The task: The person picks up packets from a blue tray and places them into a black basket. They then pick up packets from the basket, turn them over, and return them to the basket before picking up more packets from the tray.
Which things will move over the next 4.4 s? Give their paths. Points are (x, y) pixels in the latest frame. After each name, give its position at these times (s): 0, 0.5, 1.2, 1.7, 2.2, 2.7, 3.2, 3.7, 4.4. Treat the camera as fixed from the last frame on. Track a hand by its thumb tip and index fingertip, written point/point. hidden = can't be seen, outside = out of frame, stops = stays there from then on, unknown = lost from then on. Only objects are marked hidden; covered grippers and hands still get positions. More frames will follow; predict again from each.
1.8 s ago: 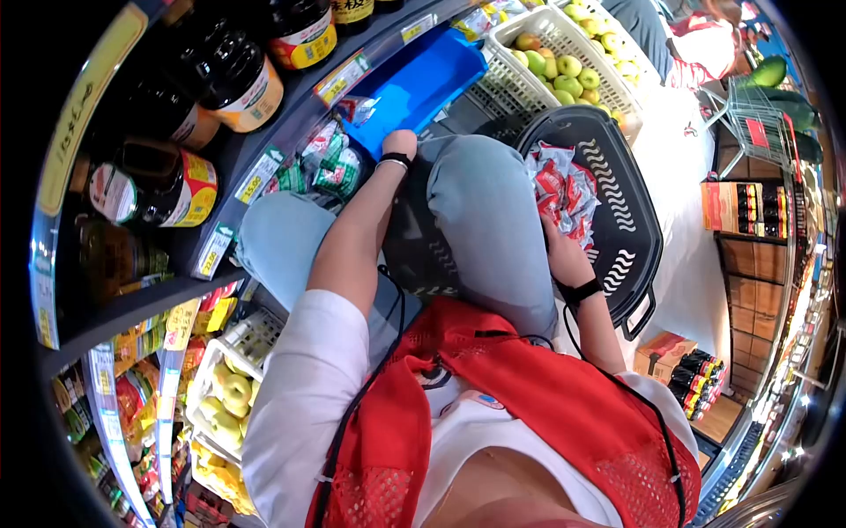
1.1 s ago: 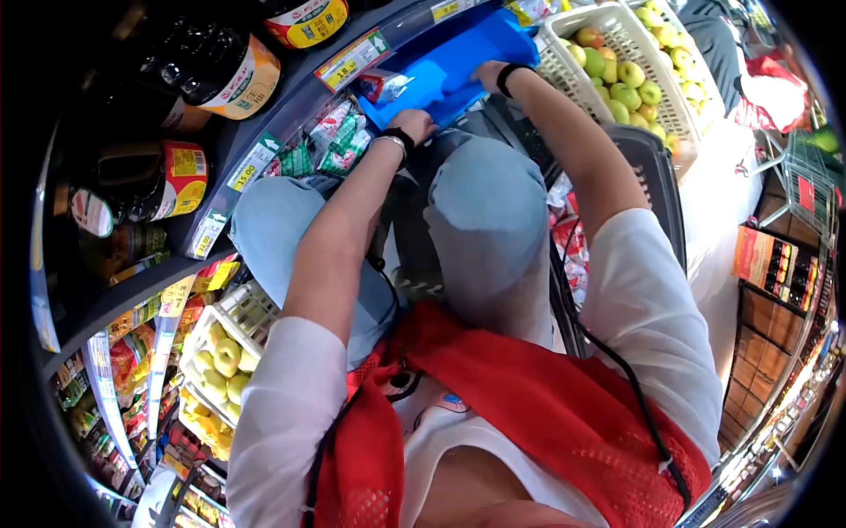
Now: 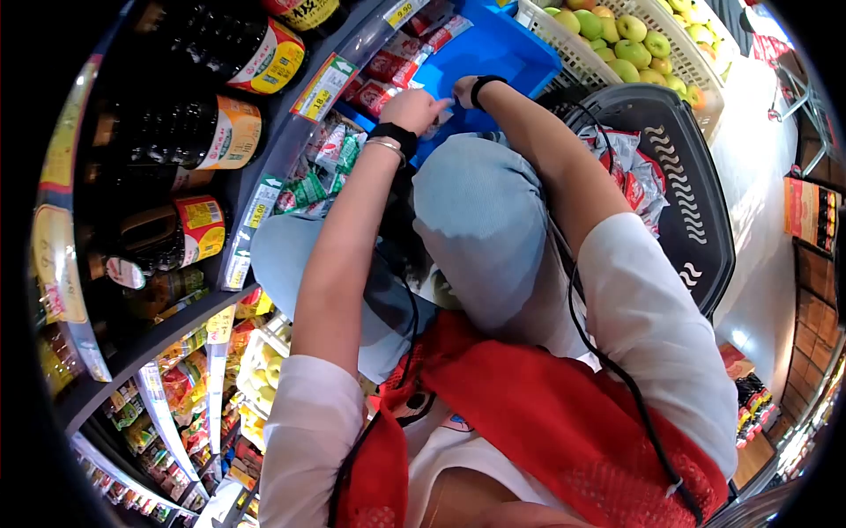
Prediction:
blue plastic tray: (476, 63) (439, 84) stops
red and white packet: hidden hidden hidden hidden hidden (361, 72) (394, 76) (550, 90) (597, 212)
left hand: (444, 102)/(430, 112) (342, 9)/outside (458, 121)/(464, 119) (406, 145)/(405, 152) (410, 148)/(409, 155) (411, 153)/(408, 160) (419, 159)/(414, 164) (409, 177)/(408, 178) (423, 173)/(422, 176)
right hand: (468, 96)/(464, 98) (392, 51)/outside (451, 90)/(455, 87) (385, 48)/(387, 40) (429, 103)/(428, 94) (422, 40)/(421, 34) (444, 56)/(438, 56) (663, 85)/(651, 82) (674, 215)/(717, 143)

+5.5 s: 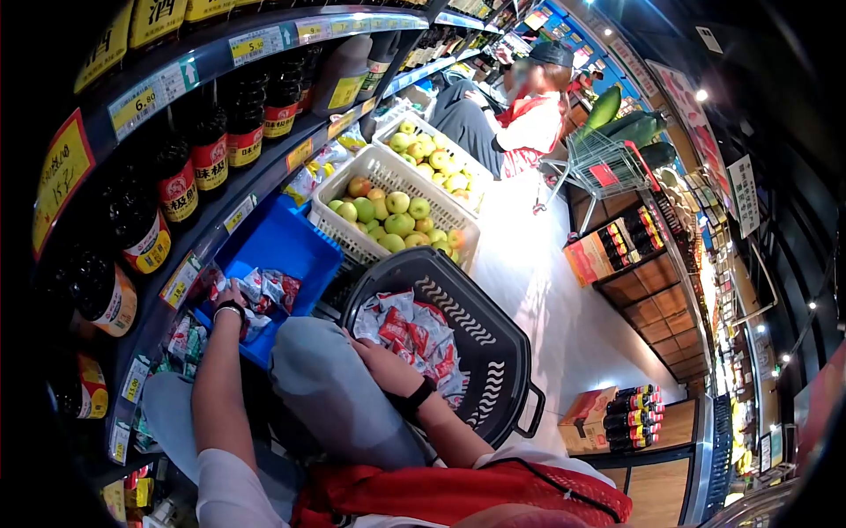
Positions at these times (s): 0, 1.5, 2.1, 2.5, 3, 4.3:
handful of red and white packets: (238, 293) (402, 330) (423, 339) hidden hidden hidden
handful of red and white packets: (275, 289) (275, 289) (275, 293) (274, 290) (304, 256) (404, 334)
left hand: (244, 298)/(231, 274) (404, 315)/(406, 308) (263, 307)/(261, 274) (265, 282)/(261, 273) (304, 242)/(306, 238) (214, 279)/(212, 279)
right hand: (358, 358)/(346, 332) (432, 314)/(400, 293) (438, 330)/(428, 332) (403, 314)/(403, 312) (385, 298)/(376, 292) (405, 336)/(393, 338)

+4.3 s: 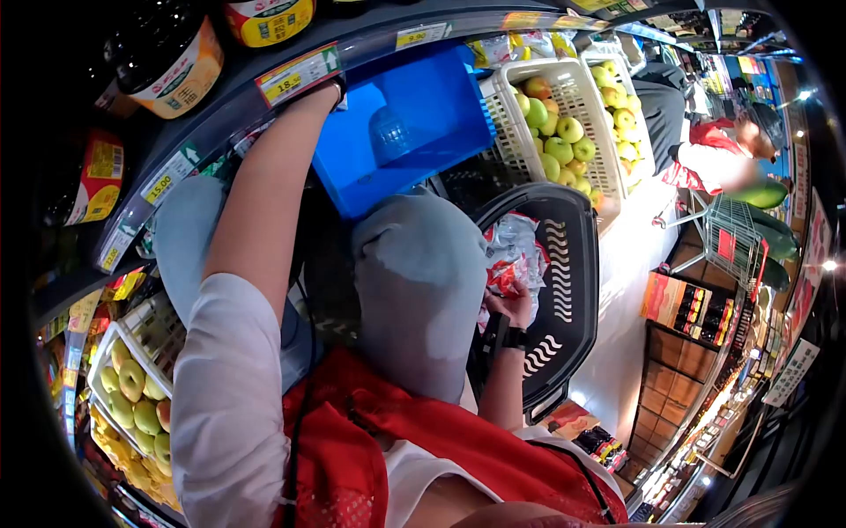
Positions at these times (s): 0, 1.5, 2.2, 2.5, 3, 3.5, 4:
red and white packet: hidden (517, 300) (530, 284) (537, 274) hidden hidden hidden
left hand: (335, 91)/(332, 91) (446, 183)/(450, 165) (351, 190)/(343, 181) (358, 189)/(350, 180) (349, 192)/(345, 172) stops
right hand: (516, 275)/(500, 266) (567, 312)/(559, 297) (578, 308)/(577, 303) (478, 280)/(483, 254) (489, 286)/(500, 262) (526, 303)/(532, 276) (501, 271)/(491, 258)

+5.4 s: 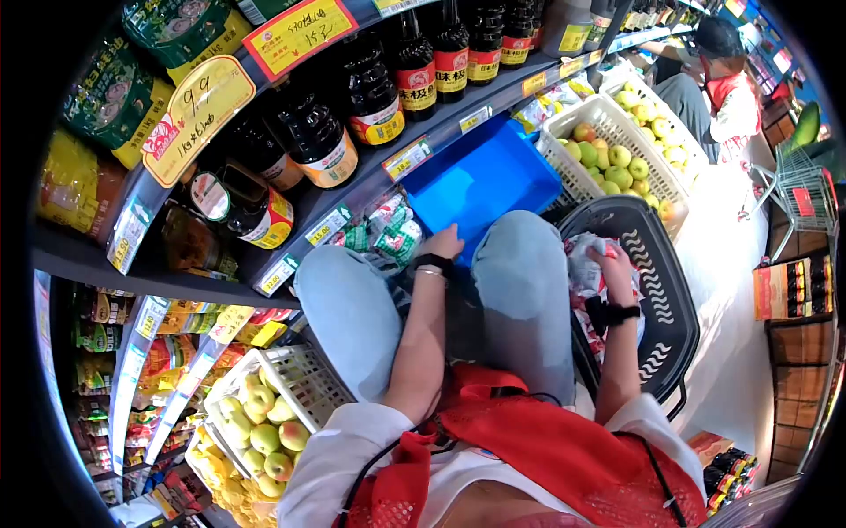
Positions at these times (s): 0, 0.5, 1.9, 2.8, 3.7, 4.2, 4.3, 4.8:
red and white packet: (590, 261) (445, 205) (457, 183) (448, 185) (436, 167) (439, 172) (441, 171) (456, 191)
left hand: (460, 237)/(453, 222) (432, 188)/(447, 163) (505, 203)/(510, 198) (464, 189)/(453, 166) (418, 167)/(425, 157) (466, 173)/(463, 166) (456, 168)/(446, 165) (457, 192)/(459, 174)
right hand: (591, 247)/(594, 245) (440, 238)/(434, 199) (536, 153)/(510, 139) (539, 164)/(538, 155) stops

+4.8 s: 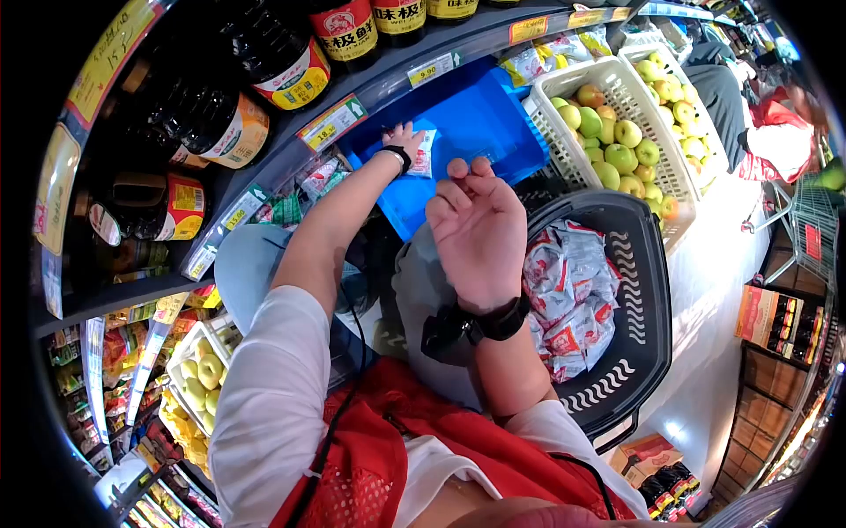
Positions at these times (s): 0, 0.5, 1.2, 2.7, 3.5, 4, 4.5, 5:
red and white packet: hidden hidden hidden (555, 256) (548, 189) (438, 120) (423, 126) (417, 121)
left hand: (415, 152)/(421, 129) (427, 140)/(432, 125) (386, 97)/(380, 77) (375, 239)/(393, 211) (370, 235)/(370, 225) (377, 254)/(376, 248) (380, 235)/(379, 232) (389, 233)/(386, 227)
right hand: (477, 173)/(483, 166) (479, 176)/(486, 166) (484, 175)/(491, 172) (538, 273)/(555, 252) (550, 164)/(551, 150) (447, 112)/(444, 102) (415, 108)/(414, 109) (413, 97)/(402, 104)

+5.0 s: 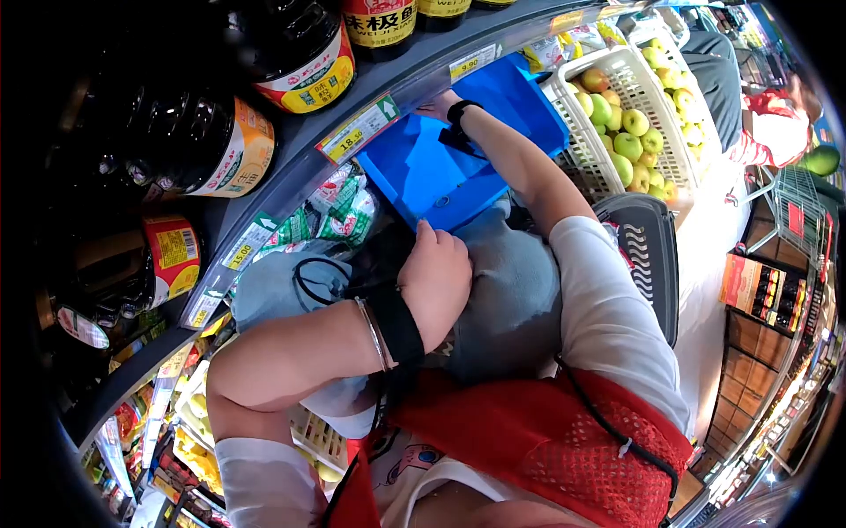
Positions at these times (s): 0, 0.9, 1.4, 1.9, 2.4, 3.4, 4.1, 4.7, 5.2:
red and white packet: hidden hidden (601, 252) (669, 259) (497, 116) (464, 82) (460, 83) (453, 107) (453, 107)
left hand: (453, 269)/(445, 260) (438, 269)/(435, 234) (431, 241)/(422, 220) (427, 242)/(421, 220) (415, 244)/(415, 233) (439, 258)/(437, 246) (428, 270)/(429, 236) (445, 218)/(444, 209) (424, 202)/(422, 185)
right hand: (422, 82)/(407, 89) (616, 183)/(599, 170) (592, 268)/(613, 251) (676, 262)/(677, 249) (497, 97)/(513, 99) (455, 109)/(441, 100) (432, 113)/(419, 100) (546, 180)/(534, 155) (565, 288)/(577, 277)

